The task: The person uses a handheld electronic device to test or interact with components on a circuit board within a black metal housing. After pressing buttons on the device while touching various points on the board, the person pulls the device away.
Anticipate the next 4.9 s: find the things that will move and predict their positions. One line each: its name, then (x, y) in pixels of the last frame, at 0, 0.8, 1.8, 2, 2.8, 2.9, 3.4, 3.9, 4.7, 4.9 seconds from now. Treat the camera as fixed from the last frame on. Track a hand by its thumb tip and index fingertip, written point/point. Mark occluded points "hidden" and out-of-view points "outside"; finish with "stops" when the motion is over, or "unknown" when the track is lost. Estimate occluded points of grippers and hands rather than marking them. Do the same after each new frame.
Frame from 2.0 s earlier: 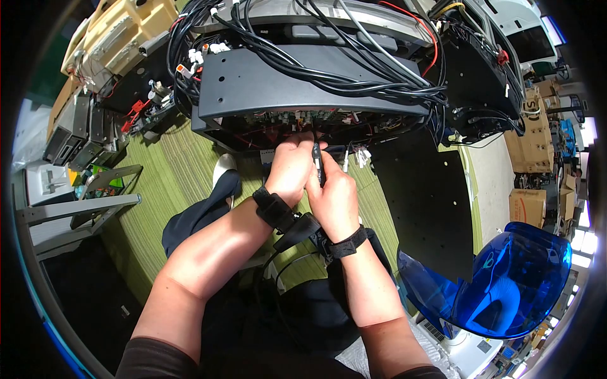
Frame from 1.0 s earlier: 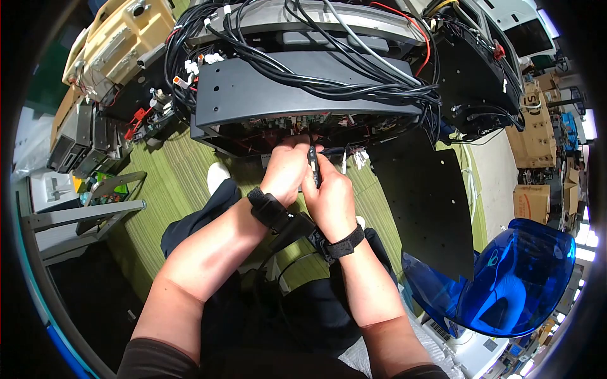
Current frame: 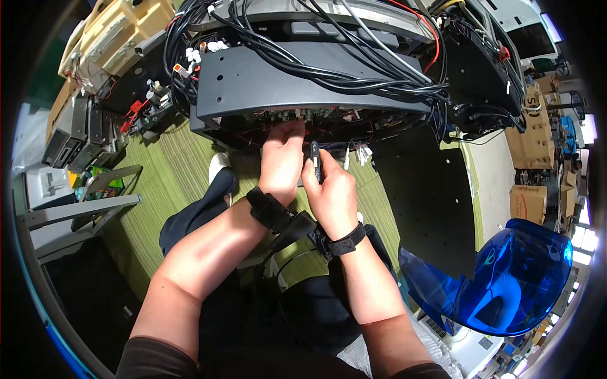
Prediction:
left hand: (300, 127)/(302, 126) (298, 124)/(302, 122) (298, 123)/(305, 121) (298, 123)/(305, 121) (312, 134)/(322, 139) stops
right hand: (312, 162)/(313, 157) (313, 163)/(316, 153) (312, 162)/(315, 153) (313, 162)/(315, 152) (311, 164)/(317, 152) (311, 164)/(318, 151) (312, 165)/(320, 151) stops

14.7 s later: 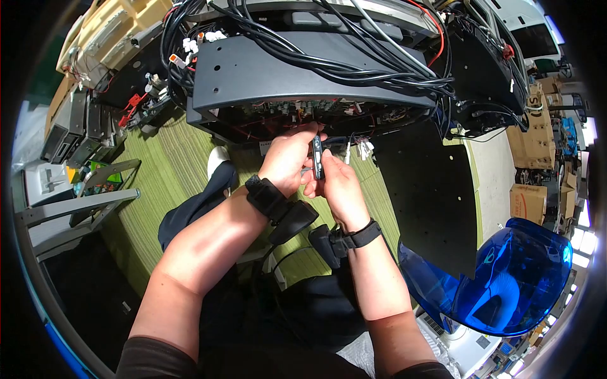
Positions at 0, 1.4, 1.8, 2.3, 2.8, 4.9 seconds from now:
right hand: (327, 151)/(306, 163) (322, 167)/(311, 159) (319, 167)/(310, 159) stops

